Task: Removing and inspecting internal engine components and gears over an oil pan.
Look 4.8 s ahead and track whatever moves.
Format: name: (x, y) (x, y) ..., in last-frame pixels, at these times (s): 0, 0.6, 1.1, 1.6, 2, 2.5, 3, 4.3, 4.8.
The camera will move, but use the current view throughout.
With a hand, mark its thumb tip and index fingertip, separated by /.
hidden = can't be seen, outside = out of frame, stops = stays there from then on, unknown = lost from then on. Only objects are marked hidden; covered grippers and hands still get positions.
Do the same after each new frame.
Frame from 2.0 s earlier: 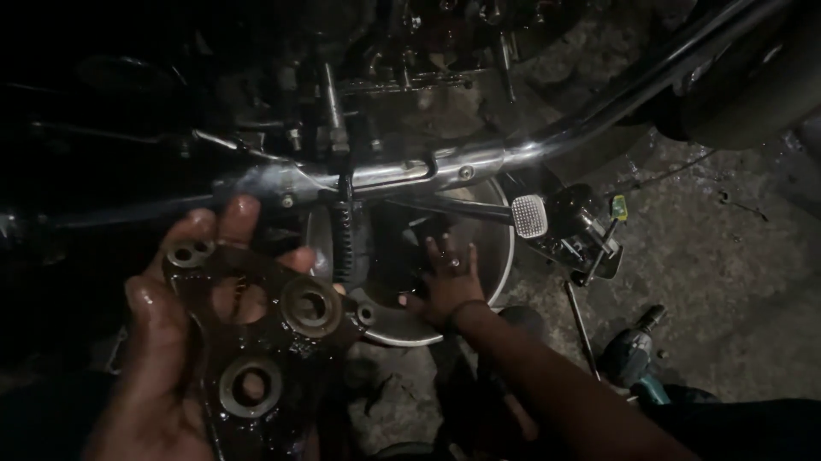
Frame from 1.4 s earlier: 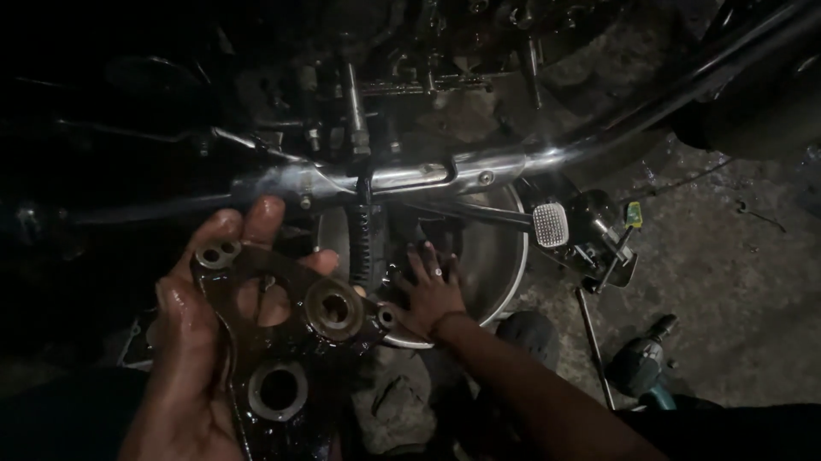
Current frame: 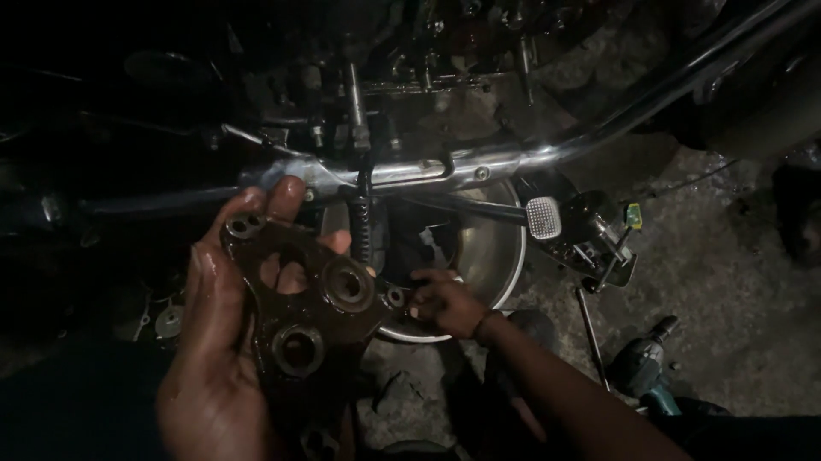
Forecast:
oily triangular metal plate with round holes: (312, 318) (344, 295) (339, 300) (309, 273) (294, 273) (286, 273) (277, 273) (279, 268) (281, 262)
left hand: (193, 260)/(252, 204) (266, 242)/(303, 205) (260, 254)/(294, 212) (229, 247)/(273, 205) (236, 247)/(272, 218) unknown
right hand: (418, 316)/(420, 305) (450, 314)/(450, 303) (467, 181)/(479, 165) (502, 33)/(520, 29) (501, 23)/(515, 34) (494, 32)/(515, 27) (430, 72)/(493, 19) (411, 55)/(456, 30) (425, 89)/(500, 12)

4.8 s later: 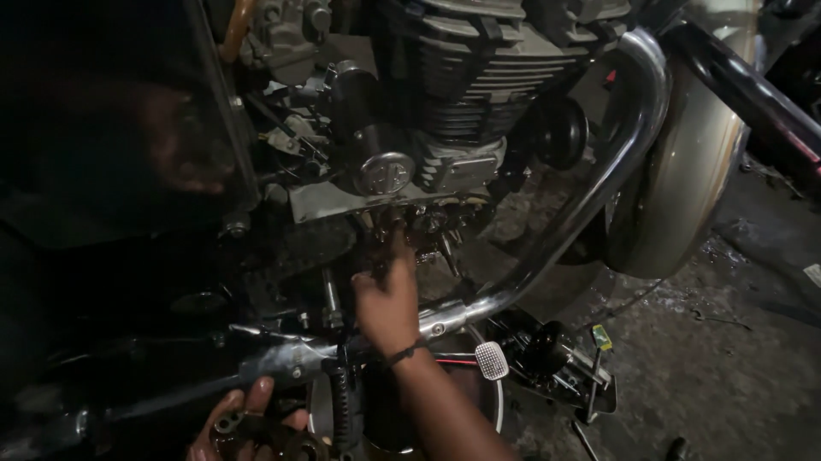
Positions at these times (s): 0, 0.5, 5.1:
left hand: (224, 409)/(261, 382) (194, 433)/(231, 395) unknown
right hand: (360, 276)/(398, 220) (370, 278)/(403, 229) (395, 423)/(407, 394)

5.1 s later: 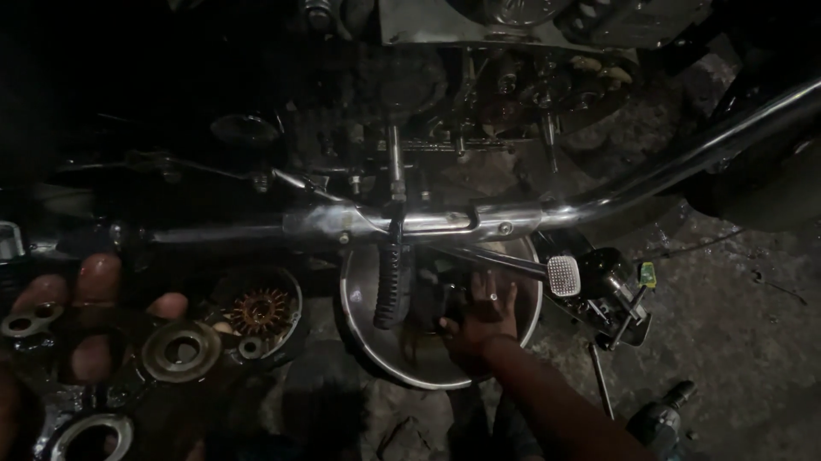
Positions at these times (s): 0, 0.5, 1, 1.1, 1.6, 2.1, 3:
right hand: (444, 323)/(459, 298) (462, 332)/(466, 301) (503, 356)/(482, 354) (504, 362)/(482, 355) (489, 357)/(476, 345) (573, 165)/(581, 158) (586, 138)/(592, 127)

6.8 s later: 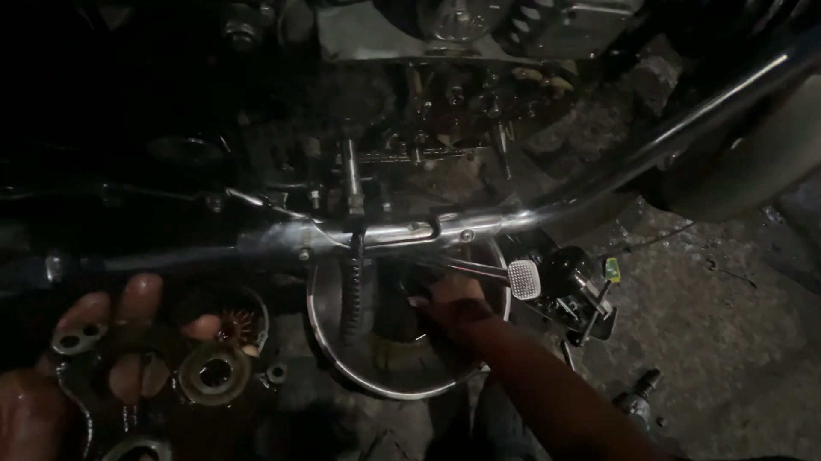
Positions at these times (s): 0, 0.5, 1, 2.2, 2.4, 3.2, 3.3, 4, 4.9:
oily triangular metal plate with round holes: hidden hidden hidden (207, 385) (203, 381) (199, 386) (199, 391) (214, 385) (198, 398)
right hand: (411, 306)/(425, 285) (423, 320)/(432, 290) (418, 317)/(425, 285) (419, 319)/(431, 288) (420, 331)/(435, 290) (424, 346)/(430, 305) (430, 356)/(430, 316) (444, 341)/(437, 315) (381, 342)/(376, 316)

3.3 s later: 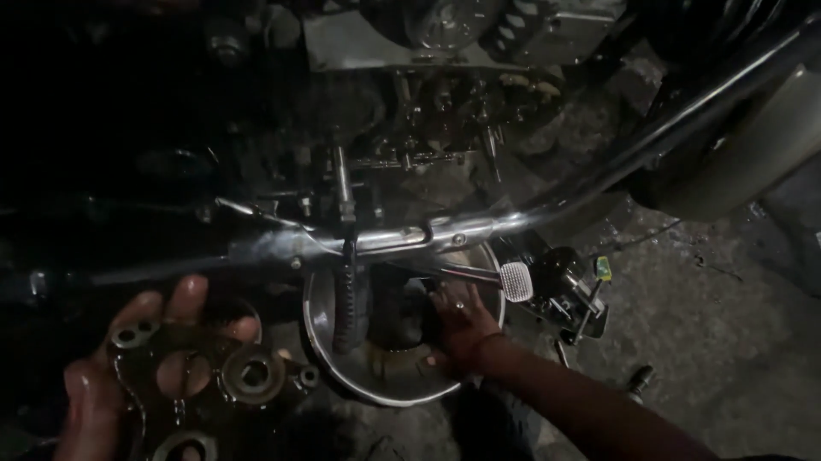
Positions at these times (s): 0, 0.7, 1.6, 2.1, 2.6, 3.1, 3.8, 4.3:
oily triangular metal plate with round holes: (208, 405) (223, 399) (208, 412) (207, 407) (214, 408) (422, 458) (417, 444) (387, 438)
left hand: (76, 358)/(158, 295) (95, 354)/(171, 293) (71, 360)/(157, 299) (76, 365)/(153, 298) (91, 363)/(163, 298) (420, 396)/(436, 398) (409, 386)/(421, 382) (367, 392)/(377, 387)
right hand: (430, 362)/(429, 322) (443, 347)/(436, 321) (381, 350)/(376, 324) (379, 317)/(376, 289) (411, 309)/(419, 294) (432, 330)/(429, 298) (488, 375)/(468, 358) (489, 385)/(475, 372)

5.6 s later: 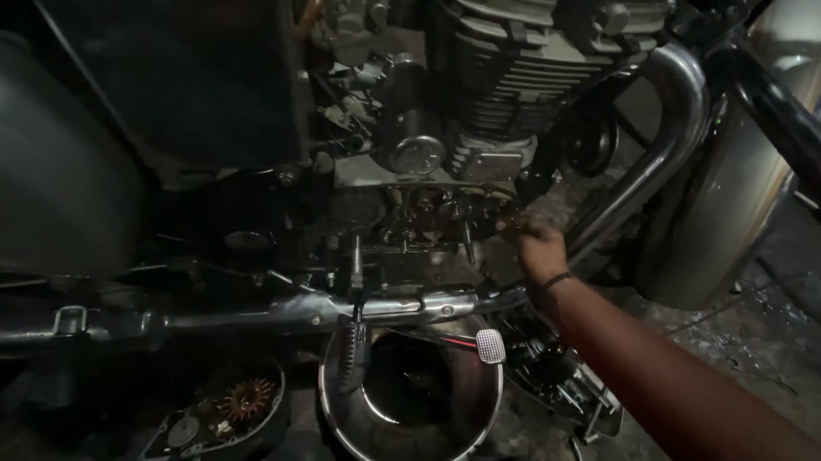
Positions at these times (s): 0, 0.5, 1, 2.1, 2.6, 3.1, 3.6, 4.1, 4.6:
right hand: (503, 229)/(502, 221) (497, 221)/(498, 218) (498, 226)/(500, 221) (499, 232)/(502, 223) (499, 228)/(515, 216) (499, 227)/(513, 214) (495, 228)/(515, 211) (487, 233)/(493, 243) (496, 227)/(519, 213)

